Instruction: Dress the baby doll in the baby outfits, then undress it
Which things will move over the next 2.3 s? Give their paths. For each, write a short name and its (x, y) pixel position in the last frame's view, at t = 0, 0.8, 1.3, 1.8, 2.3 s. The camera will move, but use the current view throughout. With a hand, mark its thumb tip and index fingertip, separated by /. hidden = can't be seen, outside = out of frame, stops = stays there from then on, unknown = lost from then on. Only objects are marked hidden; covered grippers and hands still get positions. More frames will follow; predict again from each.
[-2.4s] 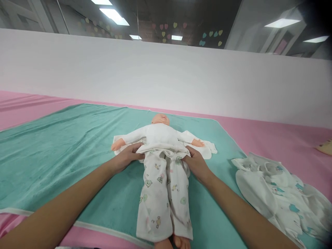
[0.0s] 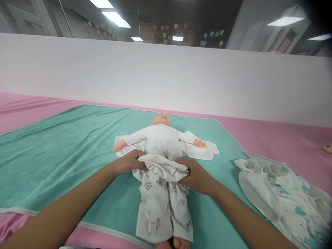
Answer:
white baby pants with pastel print: (163, 195) (163, 197) (164, 210) stops
left hand: (149, 169)/(150, 169) (149, 168)/(149, 169) outside/(156, 187) outside/(154, 190) outside/(159, 196)
right hand: (176, 178)/(177, 175) (182, 207)/(174, 186) outside/(175, 188) (178, 233)/(179, 194) (175, 233)/(178, 190)

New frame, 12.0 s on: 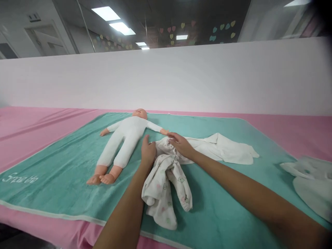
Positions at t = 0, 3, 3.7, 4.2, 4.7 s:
white baby shirt with teal print: (312, 185) (312, 185) outside (266, 159) (218, 127)
left hand: (156, 141)/(153, 135) (113, 240)/(106, 219) (242, 192)/(247, 178) (232, 167)/(220, 147) (193, 144)/(201, 146)
right hand: (170, 140)/(168, 134) (198, 202)/(192, 201) outside (290, 157)/(287, 160) (326, 92)/(290, 93)

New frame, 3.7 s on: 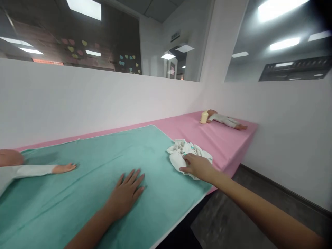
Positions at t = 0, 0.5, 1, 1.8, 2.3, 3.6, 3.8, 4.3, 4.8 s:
white baby shirt with teal print: (184, 158) (148, 157) (122, 143) (125, 160) (126, 208) (132, 185) (133, 186) (118, 179) (117, 178)
left hand: (142, 190)/(146, 176) (126, 177)/(122, 162) (85, 175)/(102, 171) (40, 177)/(57, 173) (103, 200)/(112, 189) unknown
right hand: (182, 169)/(188, 165) (122, 161)/(128, 162) (132, 118)/(124, 118) (153, 142)/(154, 137) (132, 168)/(131, 167) (151, 150)/(150, 152) (153, 144)/(148, 146) (144, 144)/(138, 142) (139, 151)/(139, 147)

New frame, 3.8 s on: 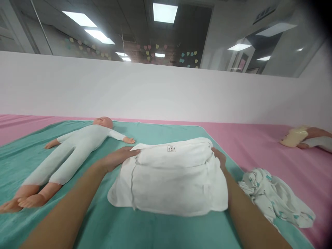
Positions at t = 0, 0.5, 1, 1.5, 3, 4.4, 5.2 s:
white baby shirt with teal print: (171, 178) (159, 165) (158, 163) (156, 162) (156, 157) (161, 163) (162, 166)
left hand: (140, 151)/(144, 152) (136, 147)/(134, 144) (150, 158)/(154, 155) (152, 160)/(150, 148) (156, 173)/(154, 177) (177, 186)/(182, 187) (142, 152)/(139, 159)
right hand: (208, 147)/(199, 147) (195, 143)/(189, 138) (186, 147)/(186, 144) (185, 150)/(187, 152) (191, 163)/(186, 166) (206, 145)/(208, 149) (168, 171)/(165, 162)

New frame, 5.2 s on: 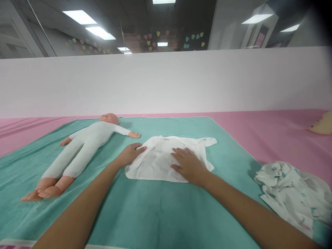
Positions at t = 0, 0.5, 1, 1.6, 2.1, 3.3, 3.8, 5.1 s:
left hand: (146, 146)/(144, 153) (157, 160)/(156, 147) (138, 140)/(139, 141) (144, 151)/(148, 146) (150, 145)/(148, 150) (159, 156)/(160, 150) (154, 151)/(156, 144) (143, 154)/(148, 146)
right hand: (173, 165)/(171, 155) (170, 169)/(167, 158) (171, 169)/(166, 158) (167, 162)/(162, 153) (147, 146)/(149, 134) (171, 147)/(173, 137) (167, 149)/(167, 143) (141, 180)/(143, 184)

